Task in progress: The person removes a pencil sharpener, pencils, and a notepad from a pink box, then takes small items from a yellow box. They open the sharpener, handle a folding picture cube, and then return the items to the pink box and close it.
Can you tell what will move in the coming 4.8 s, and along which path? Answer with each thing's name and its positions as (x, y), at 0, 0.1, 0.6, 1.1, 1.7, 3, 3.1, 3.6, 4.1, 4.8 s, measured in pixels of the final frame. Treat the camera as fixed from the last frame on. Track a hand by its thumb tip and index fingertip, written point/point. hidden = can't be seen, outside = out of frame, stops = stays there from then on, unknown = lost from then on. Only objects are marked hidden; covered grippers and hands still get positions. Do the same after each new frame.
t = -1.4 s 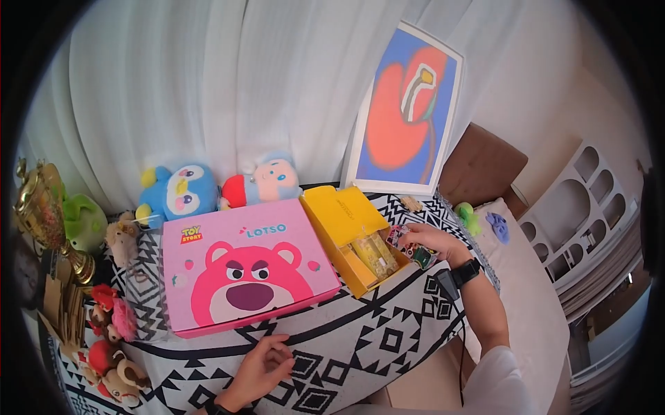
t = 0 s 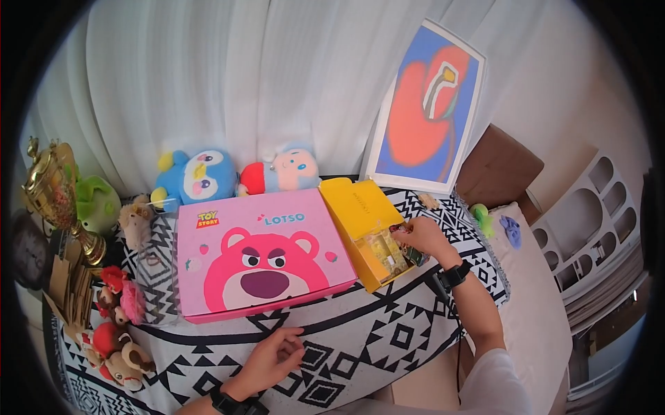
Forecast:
folding picture cube: (409, 249) (406, 249) (396, 241) (396, 241) hidden hidden hidden hidden hidden hidden
yellow cardboard box: (372, 234) (372, 234) (371, 232) (364, 222) (359, 209) (364, 219) stops
white-faced plush horse in red: (104, 342) (104, 342) (104, 342) (104, 342) (104, 342) (104, 342) (104, 342) (104, 342) (104, 339) (152, 185)
left hand: (302, 355)/(301, 333) (303, 353)/(302, 332) (301, 354)/(302, 333) (303, 354)/(301, 334) (301, 355)/(303, 334) (272, 339)/(265, 299) (275, 341)/(265, 298) (159, 351)/(110, 314) (93, 334)/(87, 336) (154, 179)/(146, 145)
right hand: (395, 235)/(408, 233) (392, 232)/(406, 230) (403, 273)/(398, 222) (391, 262)/(387, 213) (382, 240)/(387, 205) (299, 295)/(285, 263) (288, 295)/(275, 263) (278, 368)/(250, 346) (273, 391)/(261, 391) (274, 390)/(264, 391)

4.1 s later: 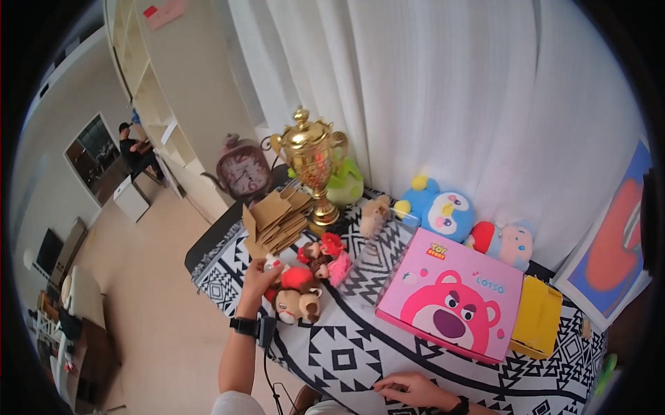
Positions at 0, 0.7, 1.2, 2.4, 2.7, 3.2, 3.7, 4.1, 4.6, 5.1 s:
white-faced plush horse in red: (285, 273) (414, 207) (402, 218) (403, 210) stops
tan plush horse with brown mane: (297, 305) hidden hidden (298, 298) (300, 292) (399, 230) (399, 233) (391, 242) stops
small brown and red plush: (321, 247) (321, 247) (321, 247) (321, 247) (321, 247) (321, 247) (321, 247) (321, 247) (327, 248) (369, 303)
left hand: (280, 265)/(270, 260) (417, 203)/(421, 174) (411, 224)/(414, 199) (298, 296)/(274, 288) (309, 301)/(287, 283) (391, 251)/(402, 233) (393, 260)/(403, 235) (321, 239)/(304, 224) (322, 245)/(310, 250) (365, 305)/(357, 275)
right hand: (384, 392)/(376, 387) (385, 393)/(378, 388) (389, 391)/(383, 387) (388, 390)/(381, 387) (389, 389)/(381, 385) (389, 391)/(384, 387) (390, 391)/(386, 388) (387, 391)/(380, 386) (389, 391)/(381, 386) (390, 387)/(384, 370)

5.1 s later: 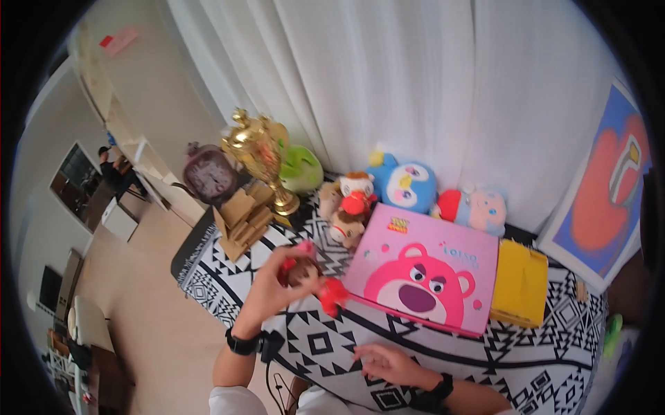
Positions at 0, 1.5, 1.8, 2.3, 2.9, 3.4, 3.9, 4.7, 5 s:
small brown and red plush: (315, 283) (323, 250) (332, 254) (331, 252) (328, 247) stops
small brown and pink plush: (304, 250) (304, 250) (304, 250) (304, 250) (295, 256) (281, 249) (323, 264) (322, 270) (327, 280)
left hand: (317, 286)/(306, 257) (325, 256)/(327, 227) (333, 257)/(346, 240) (332, 255)/(336, 234) (282, 256)/(269, 249) (285, 255)/(273, 235) (321, 266)/(319, 241) (320, 270)/(315, 252) (342, 288)/(344, 276)

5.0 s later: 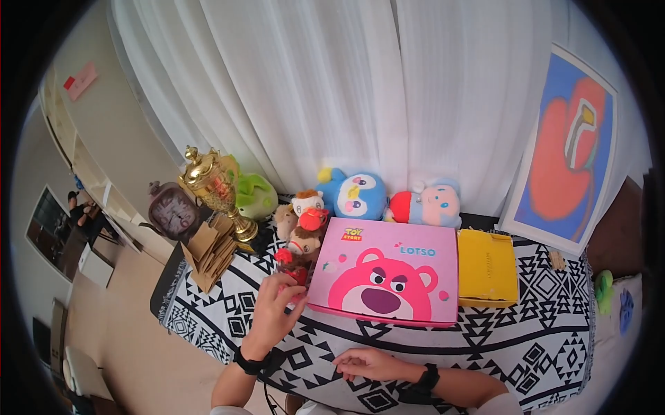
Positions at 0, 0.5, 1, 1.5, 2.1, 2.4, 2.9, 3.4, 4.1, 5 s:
pink Lotso box: (384, 272) (384, 272) (384, 272) (385, 269) (379, 269) (374, 271) (390, 254) stops
pink Lotso pencil package: hidden hidden hidden hidden hidden (422, 282) (422, 282) (424, 280) (397, 322) (297, 355)
left hand: (304, 300)/(302, 289) (337, 318)/(342, 302) (340, 326)/(341, 316) (352, 337)/(351, 321) (345, 336)/(345, 310) (335, 325)/(332, 290) (335, 321)/(338, 307) (332, 323)/(335, 314) (359, 377)/(360, 313) (274, 358)/(254, 321)
right hand: (343, 367)/(334, 364) (341, 367)/(334, 363) (381, 325)/(377, 311) (387, 313)/(380, 298) (390, 303)/(386, 289) (412, 257)/(393, 233) (427, 194)/(424, 166) (435, 262)/(443, 252) (428, 291)/(446, 275) (396, 333)/(389, 344)

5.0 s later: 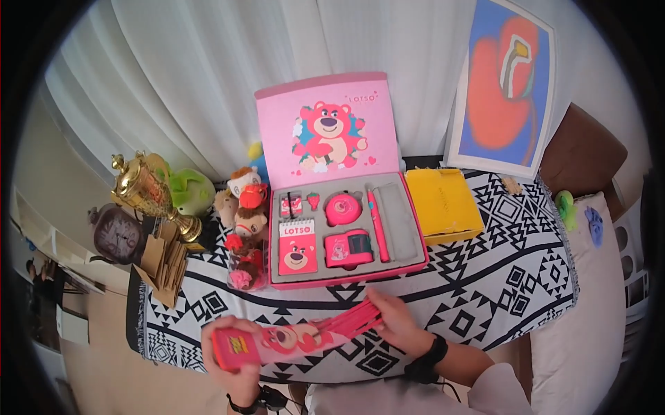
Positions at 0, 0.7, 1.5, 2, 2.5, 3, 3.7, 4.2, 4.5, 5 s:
pink Lotso pencil package: (279, 341) (294, 316) (438, 222) (443, 208) stops
bunch of pink pencils: (351, 320) (355, 298) (356, 293) (359, 299) (357, 308) (359, 302) (353, 296) (370, 287) stops
left hand: (256, 352)/(221, 319) (260, 324)/(254, 300) (344, 336)/(332, 298) (344, 317)/(353, 291) (336, 318)/(336, 310) (329, 315)/(331, 308) (359, 349)/(355, 336) (355, 331)/(362, 325) (354, 333)/(361, 325) (346, 323)/(356, 317)
right hand: (372, 289)/(368, 302) (387, 304)/(391, 287) (450, 254)/(465, 227) (413, 281)/(419, 257) (372, 317)/(368, 293) (378, 309)/(384, 298) (381, 303)/(381, 288) (298, 245)/(300, 222) (292, 249)/(299, 221) (287, 217)/(288, 210)

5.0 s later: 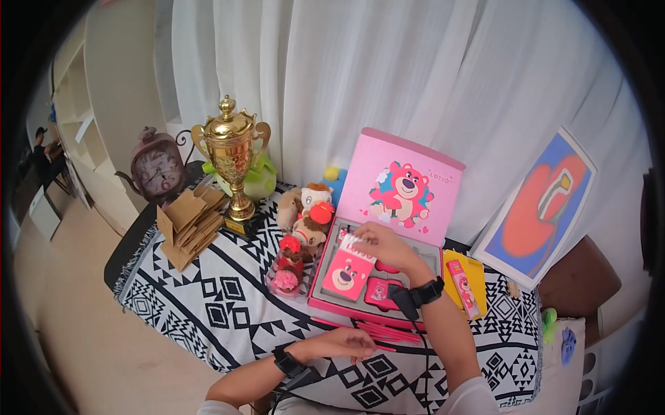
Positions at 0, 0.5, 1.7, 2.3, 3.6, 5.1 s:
Lotso spiral notepad: (349, 269) (360, 334) (366, 333) (333, 342) (256, 302) (256, 302)
left hand: (369, 352)/(374, 351) (348, 327)/(378, 339) (346, 300)/(368, 302) (325, 335)/(346, 314) (283, 317)/(279, 301) (364, 363)/(368, 337)
right hand: (355, 246)/(355, 240) (369, 310)/(366, 298) (393, 311)/(380, 321) (368, 338)/(353, 348) (405, 303)/(420, 300) (408, 286)/(411, 287)

